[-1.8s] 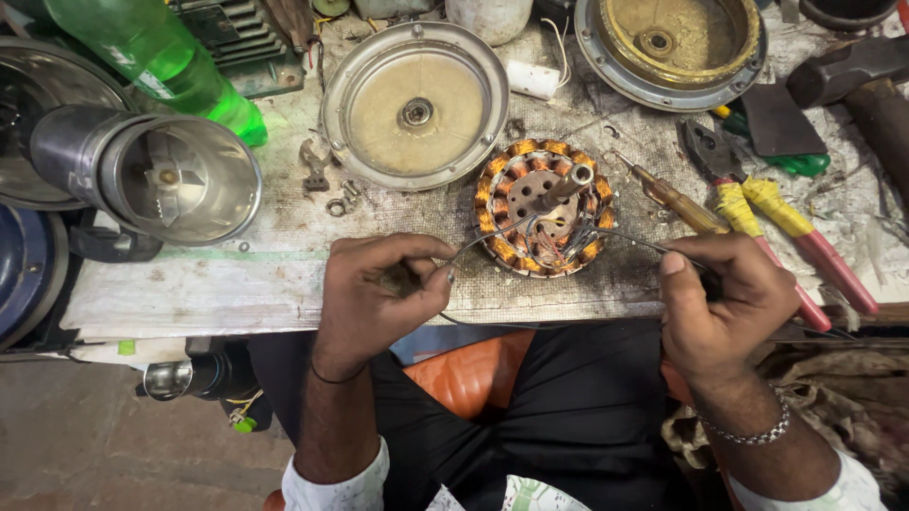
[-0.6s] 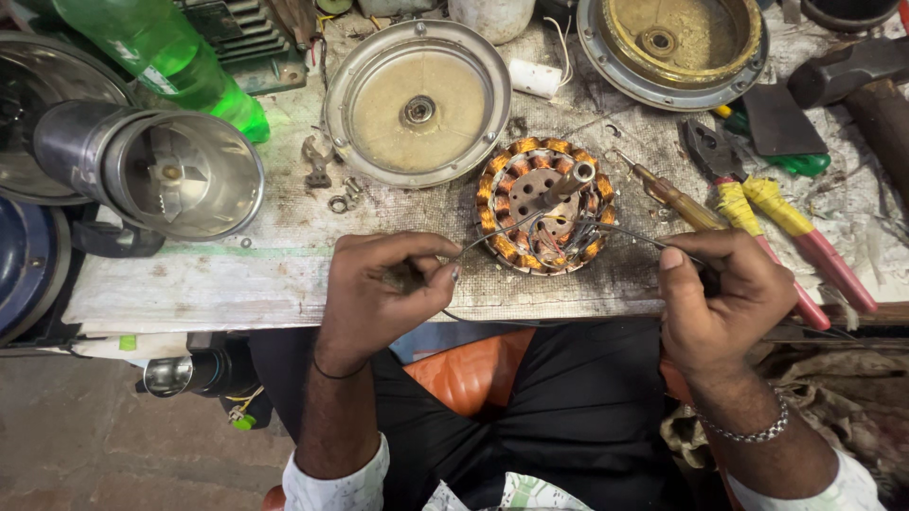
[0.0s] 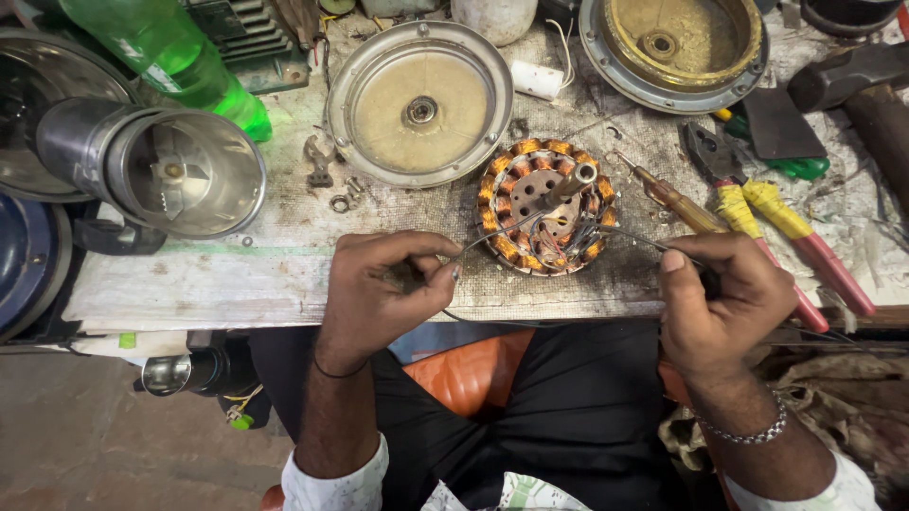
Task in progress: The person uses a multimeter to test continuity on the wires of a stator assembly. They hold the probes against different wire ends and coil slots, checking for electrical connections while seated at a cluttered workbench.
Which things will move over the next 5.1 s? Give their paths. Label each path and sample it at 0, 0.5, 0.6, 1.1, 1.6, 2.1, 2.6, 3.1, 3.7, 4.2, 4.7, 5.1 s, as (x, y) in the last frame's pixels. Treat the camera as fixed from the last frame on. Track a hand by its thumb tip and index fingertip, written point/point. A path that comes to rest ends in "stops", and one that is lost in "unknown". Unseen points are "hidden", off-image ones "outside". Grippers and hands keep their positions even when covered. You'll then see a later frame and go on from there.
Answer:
thin black test probe lead: (467, 247) (475, 262) (476, 263) (475, 262) (474, 263) (477, 264) (473, 258) stops

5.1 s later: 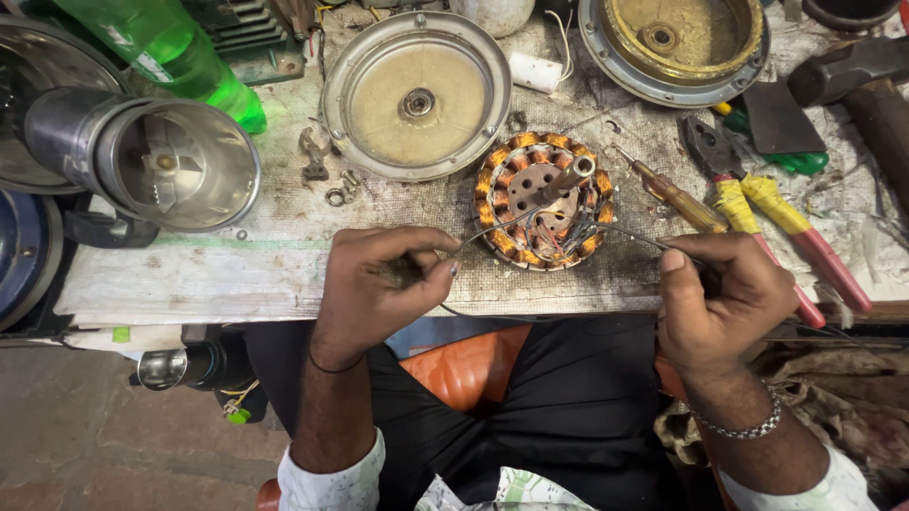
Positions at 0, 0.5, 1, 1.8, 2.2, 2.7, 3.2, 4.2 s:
thin black test probe lead: (655, 244) (660, 246) (661, 279) (656, 225) (639, 225) stops
right hand: (680, 250)/(675, 255) (688, 250)/(679, 258) (696, 277)/(688, 273) (678, 237)/(675, 241) (655, 232)/(654, 237) (655, 232)/(655, 234) stops

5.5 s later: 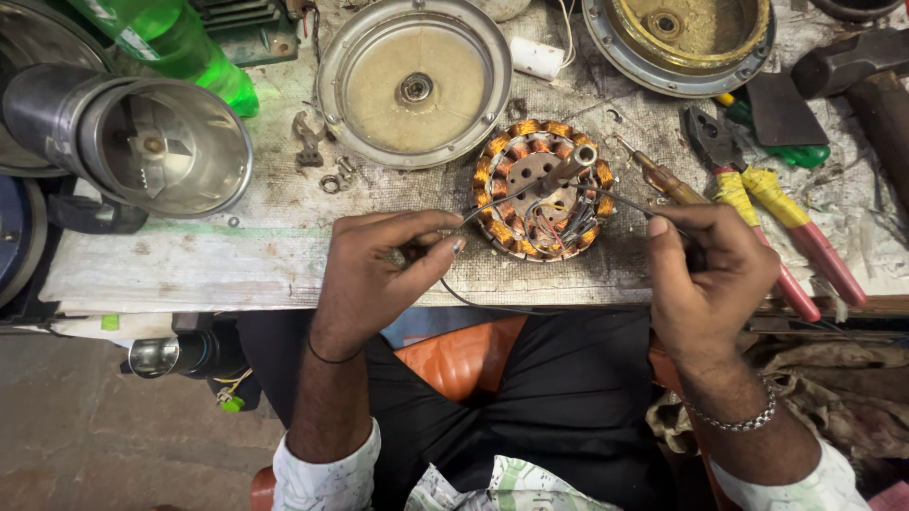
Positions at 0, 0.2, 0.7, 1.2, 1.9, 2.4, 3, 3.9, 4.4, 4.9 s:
thin black test probe lead: (643, 212) (639, 214) (636, 213) (636, 214) (634, 216) (629, 213) (625, 212) (636, 211) stops
right hand: (657, 219)/(658, 225) (655, 222)/(656, 226) (650, 223)/(652, 221) (651, 223)/(651, 227) (649, 227)/(651, 225) (644, 226)/(644, 225) (638, 226)/(638, 227) (651, 219)/(653, 222) (651, 222)/(653, 225) (652, 221)/(655, 218)

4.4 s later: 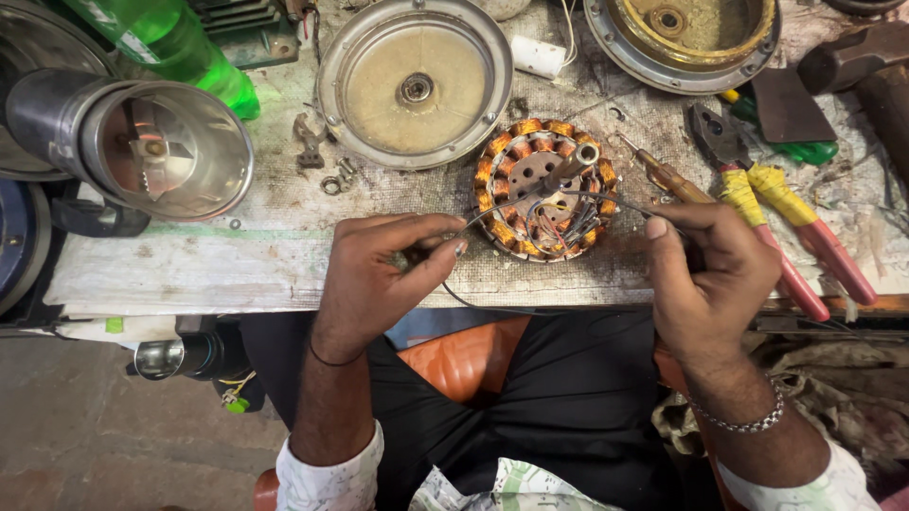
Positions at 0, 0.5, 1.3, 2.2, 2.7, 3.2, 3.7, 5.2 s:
thin black test probe lead: (472, 221) (471, 221) (472, 222) (473, 221) (473, 222) (474, 222) (473, 222) (440, 240)
thin black test probe lead: (642, 212) (642, 210) (650, 210) (644, 208) (642, 208) (646, 208) (650, 214) (612, 216)
left hand: (448, 249)/(457, 220) (452, 248)/(458, 219) (452, 249)/(458, 221) (453, 249)/(459, 220) (453, 248)/(459, 220) (453, 249)/(459, 220) (452, 249)/(458, 222) (426, 261)/(421, 257)
right hand: (655, 222)/(657, 225) (656, 221)/(660, 218) (663, 218)/(662, 219) (659, 216)/(661, 219) (657, 218)/(661, 221) (659, 219)/(661, 220) (666, 221)/(667, 228) (625, 223)/(634, 211)

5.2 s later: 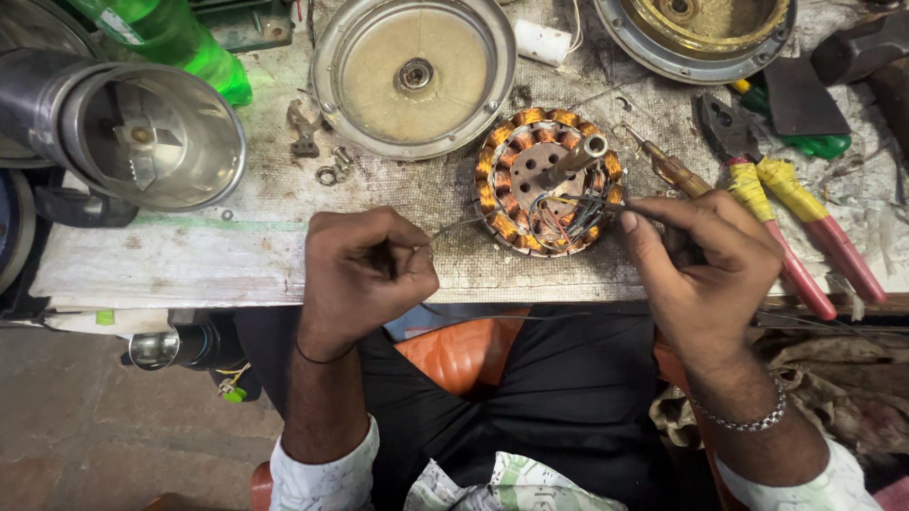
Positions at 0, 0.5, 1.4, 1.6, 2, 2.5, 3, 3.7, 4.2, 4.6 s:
thin black test probe lead: (439, 233) (436, 228) (411, 248) (419, 250) stops
thin black test probe lead: (618, 209) (615, 205) (653, 182) (653, 174) (657, 179) (748, 166) (745, 186) (671, 207) (673, 211) (652, 226)
right hand: (631, 216)/(641, 204) (625, 219)/(630, 193) (660, 189)/(663, 171) (660, 175)/(672, 177) (660, 180)/(674, 181) (760, 177)/(747, 161) (742, 219)/(759, 212) (674, 223)/(698, 238) (670, 221)/(701, 240) (650, 226)/(683, 259)

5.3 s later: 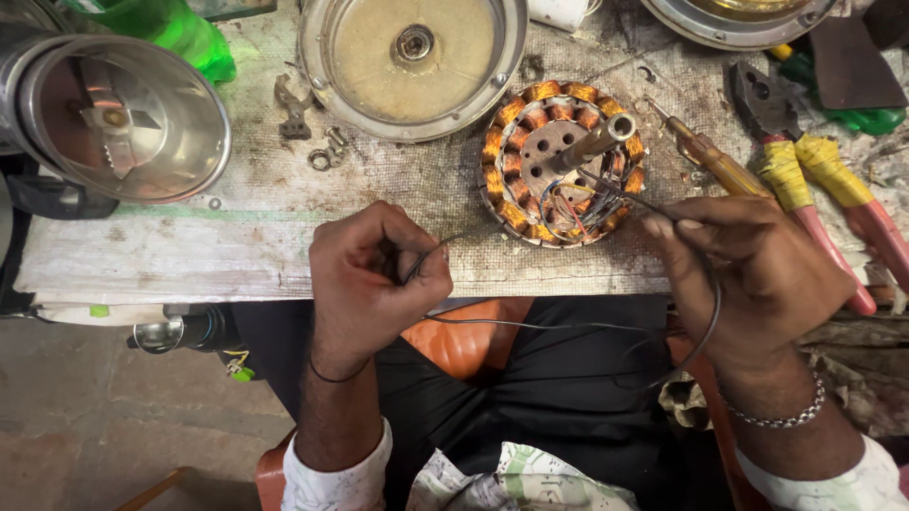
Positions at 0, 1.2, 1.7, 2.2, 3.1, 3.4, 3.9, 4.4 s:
thin black test probe lead: (663, 213) (698, 196) (700, 188) (697, 184) (699, 190) (699, 185) stops
right hand: (659, 222)/(689, 240) (712, 203)/(753, 219) (723, 198)/(755, 214) (725, 193)/(761, 214) (725, 201)/(760, 217) (729, 194)/(762, 214) (727, 191)/(757, 211) (720, 194)/(759, 208)

